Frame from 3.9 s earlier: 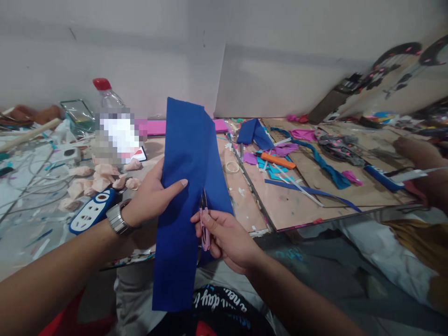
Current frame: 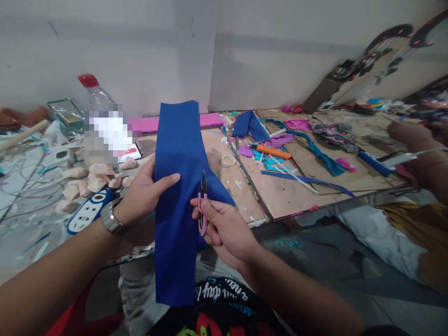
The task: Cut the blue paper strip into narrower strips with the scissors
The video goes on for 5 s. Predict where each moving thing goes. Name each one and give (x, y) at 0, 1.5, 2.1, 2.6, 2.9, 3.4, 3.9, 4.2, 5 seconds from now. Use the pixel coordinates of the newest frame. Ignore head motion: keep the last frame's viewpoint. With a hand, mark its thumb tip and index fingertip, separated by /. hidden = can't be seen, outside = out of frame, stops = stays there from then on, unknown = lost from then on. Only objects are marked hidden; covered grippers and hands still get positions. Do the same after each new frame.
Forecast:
pink-handled thread scissors: (203, 205) (203, 203) (202, 202) (196, 171) (194, 134) (200, 135) stops
blue paper strip: (179, 196) (177, 195) (176, 198) (174, 184) (184, 162) (192, 158) (192, 164) stops
left hand: (181, 173)/(177, 158) (179, 169)/(176, 160) (173, 169)/(181, 163) (165, 133)/(175, 137) (165, 101)/(178, 105) (177, 108)/(187, 113) (178, 110)/(186, 115) (176, 108)/(186, 113) (175, 106)/(187, 112)
right hand: (200, 199)/(190, 203) (199, 195)/(190, 201) (197, 195)/(189, 202) (191, 162)/(184, 171) (189, 123)/(185, 136) (195, 130)/(196, 137) stops

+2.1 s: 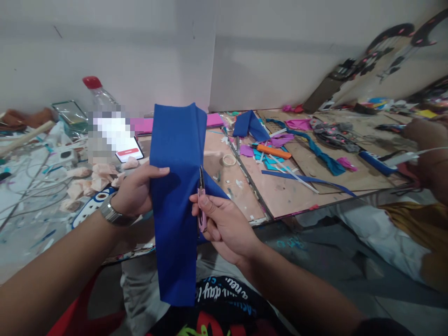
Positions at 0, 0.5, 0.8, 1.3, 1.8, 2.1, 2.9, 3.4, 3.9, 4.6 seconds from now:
pink-handled thread scissors: (202, 201) (196, 170) (195, 134) (200, 135) (201, 134) (200, 135) (202, 136) (200, 138) (200, 138) (202, 135)
blue paper strip: (176, 196) (175, 183) (184, 161) (192, 158) (193, 164) stops
left hand: (174, 168)/(182, 162) (166, 134)/(176, 137) (166, 102)/(178, 106) (178, 108)/(187, 113) (179, 111)/(186, 116) (177, 108)/(187, 114) (176, 107)/(188, 113) (173, 104)/(184, 111) (175, 109)/(187, 109) (178, 108)/(190, 108)
right hand: (197, 193)/(190, 201) (191, 161)/(184, 171) (189, 123)/(186, 136) (195, 130)/(196, 137) (197, 130)/(197, 137) (196, 132)/(198, 137) (196, 132)/(198, 138) (196, 133)/(197, 140) (195, 133)/(198, 140) (196, 127)/(198, 139)

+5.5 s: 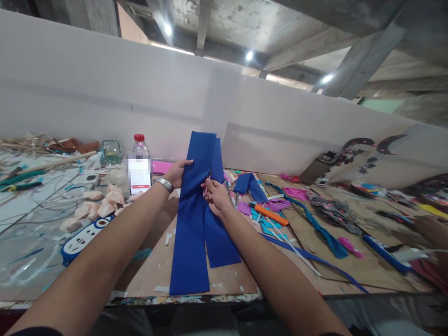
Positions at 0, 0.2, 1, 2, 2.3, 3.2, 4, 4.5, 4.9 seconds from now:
pink-handled thread scissors: (209, 183) (209, 182) (211, 181) (213, 180) (212, 179) (214, 177) stops
left hand: (194, 162)/(204, 165) (194, 162)/(204, 166) (200, 162)/(204, 161) (201, 164)/(206, 163) (201, 163)/(205, 163) (205, 162)/(207, 163) (208, 162)/(208, 164) stops
right hand: (205, 176)/(205, 184) (206, 177)/(205, 185) (209, 174)/(208, 181) (210, 173)/(209, 181) (210, 173)/(210, 181) (211, 173)/(211, 180) stops

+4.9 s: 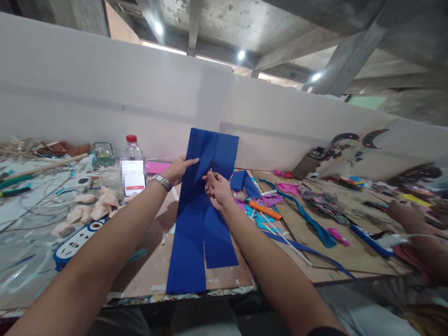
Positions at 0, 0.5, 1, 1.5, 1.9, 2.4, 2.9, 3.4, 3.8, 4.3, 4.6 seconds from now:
pink-handled thread scissors: (209, 175) (212, 174) (213, 172) (216, 171) (218, 169) (220, 168) (222, 168) (223, 166) (226, 165) stops
left hand: (202, 160)/(202, 162) (205, 157)/(202, 161) (206, 158)/(203, 162) (207, 160)/(204, 164) (208, 161)/(205, 165) (209, 163)/(206, 168) (210, 165)/(206, 170) stops
right hand: (207, 170)/(208, 176) (209, 168)/(209, 175) (211, 167)/(212, 173) (212, 166)/(214, 173) (214, 165)/(215, 171) (216, 164)/(217, 172) (219, 162)/(219, 170) (221, 161)/(221, 169) stops

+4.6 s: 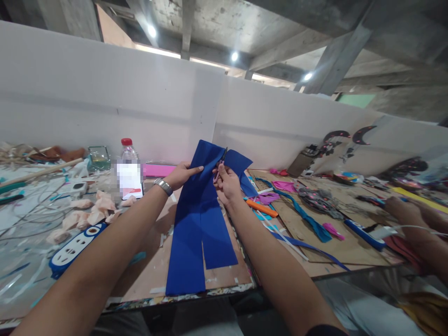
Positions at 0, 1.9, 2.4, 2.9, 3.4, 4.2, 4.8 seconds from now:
blue paper strip: (188, 212) (173, 170) (176, 173) (181, 174) stops
blue paper strip: (216, 219) (216, 219) (216, 219) (214, 218) (213, 188) (166, 226) (150, 227)
left hand: (206, 168)/(202, 173) (196, 176)/(196, 174) (196, 182)/(196, 175) (197, 191)/(197, 185) unknown
right hand: (219, 160)/(218, 168) (212, 178)/(214, 175) (219, 189)/(223, 185) (208, 193)/(210, 190) (221, 179)/(227, 179) (181, 208)/(187, 203) (179, 219)/(173, 211)

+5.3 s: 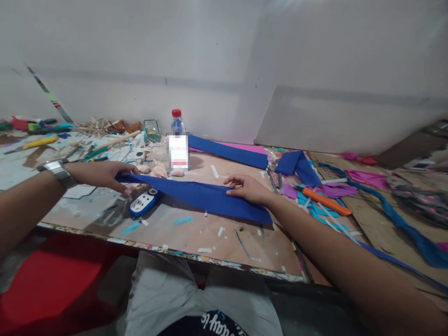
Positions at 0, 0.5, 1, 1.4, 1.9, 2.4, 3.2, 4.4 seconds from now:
blue paper strip: (196, 196) (195, 200) (190, 194) (188, 192) (183, 192) (183, 194) (180, 191) (171, 197)
left hand: (132, 191)/(139, 178) (133, 188)/(129, 188) (121, 175)/(118, 175) (131, 173)/(123, 165) (130, 173)/(119, 168) (140, 170)/(133, 154) (208, 215)/(200, 219) (215, 230)/(220, 234)
right hand: (226, 194)/(224, 186) (229, 197)/(226, 188) (234, 195)/(233, 188) stops

